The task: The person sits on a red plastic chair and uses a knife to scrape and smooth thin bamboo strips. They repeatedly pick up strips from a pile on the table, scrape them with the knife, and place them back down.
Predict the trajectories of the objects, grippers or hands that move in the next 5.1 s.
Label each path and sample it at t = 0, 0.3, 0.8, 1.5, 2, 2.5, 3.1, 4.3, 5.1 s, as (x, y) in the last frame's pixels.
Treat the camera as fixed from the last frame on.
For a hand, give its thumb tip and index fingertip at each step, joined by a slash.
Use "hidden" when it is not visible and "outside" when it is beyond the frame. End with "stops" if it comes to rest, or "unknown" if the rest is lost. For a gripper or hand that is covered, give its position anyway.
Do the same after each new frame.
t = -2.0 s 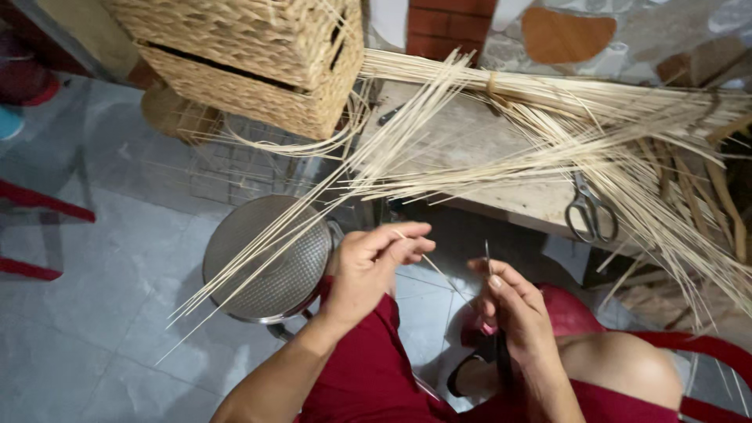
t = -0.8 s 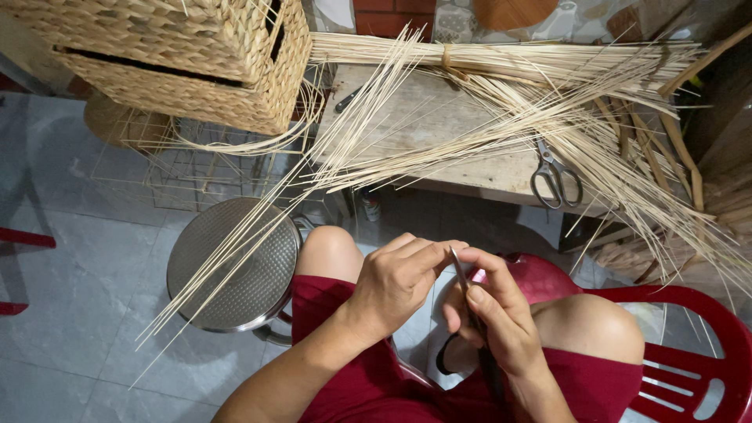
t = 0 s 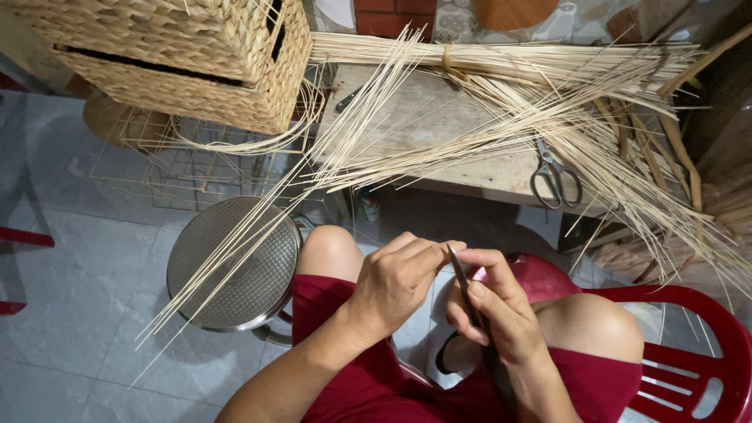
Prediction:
knife with black handle: (477, 315) (479, 318) (482, 318) (468, 308) (451, 307) (458, 282) (484, 286) (564, 291) (475, 290)
thin bamboo strip: (447, 249) (447, 251) (451, 251) (441, 260) (391, 272) (477, 228) (538, 190) (486, 248) (481, 216)
thin bamboo strip: hidden hidden hidden hidden hidden hidden hidden (468, 235) (425, 214)
left hand: (441, 258)/(456, 246) (442, 259)/(452, 252) (446, 270)/(450, 260) (434, 279)/(436, 243) (330, 287)/(323, 284) (319, 296)/(312, 256) (400, 281)/(408, 267) (356, 291)/(372, 289) (394, 268)/(408, 268)
right hand: (478, 286)/(460, 257) (478, 286)/(460, 256) (484, 286)/(464, 254) (468, 294)/(452, 263) (436, 276)/(424, 251) (442, 272)/(449, 238) (468, 261)/(477, 230) (580, 237)/(589, 216) (459, 262)/(450, 238)

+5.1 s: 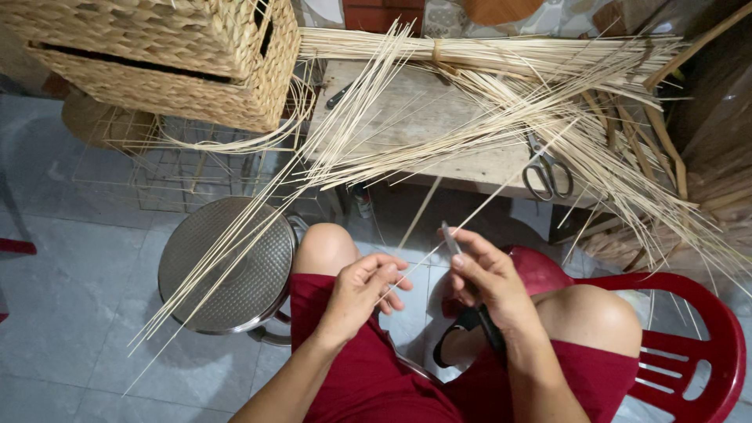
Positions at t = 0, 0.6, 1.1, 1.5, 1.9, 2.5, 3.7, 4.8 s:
knife with black handle: (472, 287) (480, 288) (470, 288) (509, 275) (550, 276) (487, 294) (488, 283) (454, 293)
thin bamboo strip: (476, 213) (487, 211) (479, 218) (466, 246) (456, 264) (492, 240) (458, 246) (464, 232)
thin bamboo strip: (421, 211) (444, 218) (448, 204) (438, 216) (429, 228) (453, 217) (438, 221) (440, 213)
left hand: (391, 267)/(405, 267) (403, 274)/(411, 279) (396, 278)/(404, 286) (367, 301)/(376, 306) (336, 314)/(345, 321) (378, 298)/(388, 306) (380, 295)/(393, 294) (397, 279)/(406, 277)
right hand: (456, 259)/(446, 235) (464, 254)/(456, 230) (453, 258)/(448, 240) (498, 242)/(489, 225) (553, 232)/(545, 216) (466, 267)/(456, 243) (474, 252)/(466, 235) (436, 276)/(426, 254)

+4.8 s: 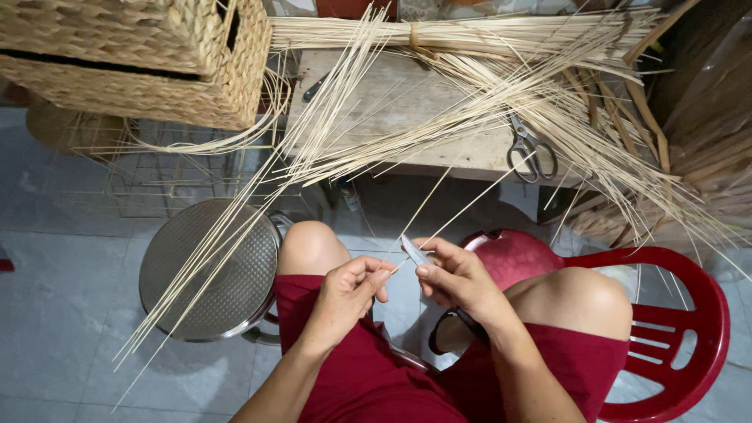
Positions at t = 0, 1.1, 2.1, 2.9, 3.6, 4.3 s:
knife with black handle: (442, 284) (479, 273) (468, 280) (482, 268) (465, 276) (452, 285)
thin bamboo strip: (449, 222) (479, 206) (479, 203) (494, 199) (500, 189) (467, 205)
thin bamboo strip: (423, 204) (409, 197) (416, 204) (413, 198) (418, 198) (407, 177)
right hand: (423, 269)/(412, 246) (459, 244)/(449, 219) (453, 252)/(444, 224) (468, 236)/(458, 221) (450, 251)/(440, 230) (436, 264)/(424, 241)

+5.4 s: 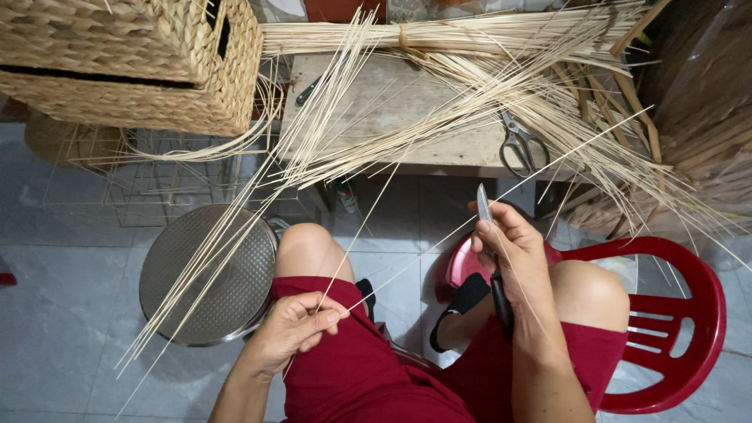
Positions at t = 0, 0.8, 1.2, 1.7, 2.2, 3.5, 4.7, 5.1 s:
knife with black handle: (493, 261) (475, 265) (452, 270) (458, 266) (456, 274) (528, 259) (436, 285) (443, 281)
thin bamboo strip: (493, 201) (485, 200) (479, 191) (446, 209) (431, 207) (351, 220) (453, 191) (459, 189)
thin bamboo strip: (370, 211) (335, 212) (395, 210) (385, 189) (383, 184) (303, 218) (393, 198) (401, 201)
left hand: (335, 312)/(343, 313) (319, 314)/(329, 317) (373, 280)/(387, 277) (376, 272)/(387, 267) (378, 271)/(385, 261) (325, 271)/(335, 262) (375, 271)/(386, 269) (381, 274)/(392, 273)
right hand: (480, 222)/(473, 205) (458, 236)/(450, 212) (432, 246)/(425, 226) (439, 242)/(446, 202) (441, 238)/(451, 196) (539, 212)/(555, 177) (415, 255)/(407, 236) (425, 248)/(417, 229)

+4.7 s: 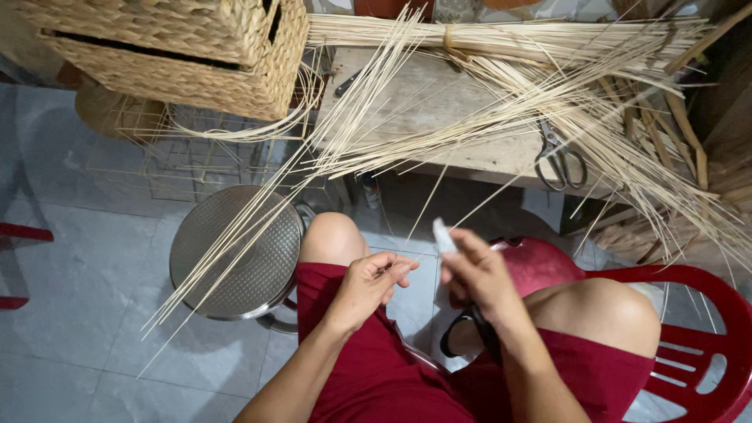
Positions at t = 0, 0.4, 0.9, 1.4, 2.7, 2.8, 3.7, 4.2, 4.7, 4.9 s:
knife with black handle: (465, 288) (474, 284) (464, 289) (456, 291) (436, 303) (428, 310) (436, 302) (414, 318) (451, 291) (448, 281)
thin bamboo strip: (493, 195) (500, 193) (483, 195) (479, 207) (426, 183) (407, 156) (398, 198) (379, 231) (445, 182) (444, 179)
thin bamboo strip: (430, 196) (438, 200) (412, 199) (414, 200) (397, 166) (398, 155) (341, 111) (299, 80) (454, 176) (431, 174)
left hand: (405, 267)/(416, 266) (411, 271)/(421, 271) (407, 273)/(414, 277) (411, 270)/(416, 273) (399, 195)/(416, 183) (400, 180)/(420, 173) (353, 122)/(379, 102) (317, 94)/(340, 70) (437, 227)/(449, 213) (435, 238)/(445, 235)
right hand: (447, 256)/(440, 236) (459, 249)/(452, 230) (446, 257)/(438, 242) (439, 271)/(429, 245) (408, 295)/(403, 296) (400, 300)/(395, 296) (406, 289)/(392, 286) (381, 319)/(370, 324) (422, 275)/(414, 282) (420, 273)/(412, 280)

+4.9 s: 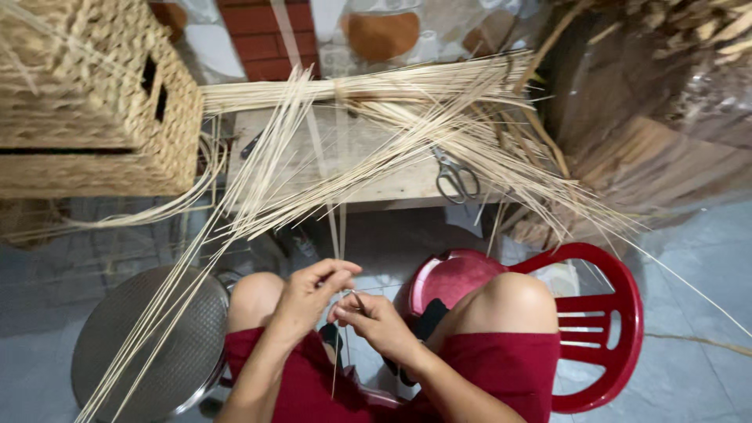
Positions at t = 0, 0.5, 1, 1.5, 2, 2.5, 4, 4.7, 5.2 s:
knife with black handle: (367, 313) (375, 316) (374, 324) (369, 328) (378, 317) (380, 315) (380, 323) (365, 337) (366, 328)
thin bamboo strip: (343, 217) (316, 205) (318, 179) (298, 157) (289, 168) (55, 58) (71, 72) stops
thin bamboo strip: (330, 215) (302, 203) (330, 176) (291, 161) (296, 166) (83, 47) (103, 60) stops
left hand: (345, 274)/(356, 269) (334, 267)/(344, 262) (332, 266)/(342, 253) (312, 249)/(314, 230) (314, 247)/(322, 239) (15, 5)/(17, 3) (198, 234)/(194, 236) (281, 204)/(281, 200) (330, 194)/(329, 191)
right hand: (338, 312)/(333, 320) (342, 308)/(338, 313) (341, 308)/(334, 314) (340, 314)/(329, 317) (353, 296)/(342, 293) (354, 300)/(342, 299) (355, 305)/(340, 307) (339, 312)/(324, 322) (343, 309)/(329, 319)

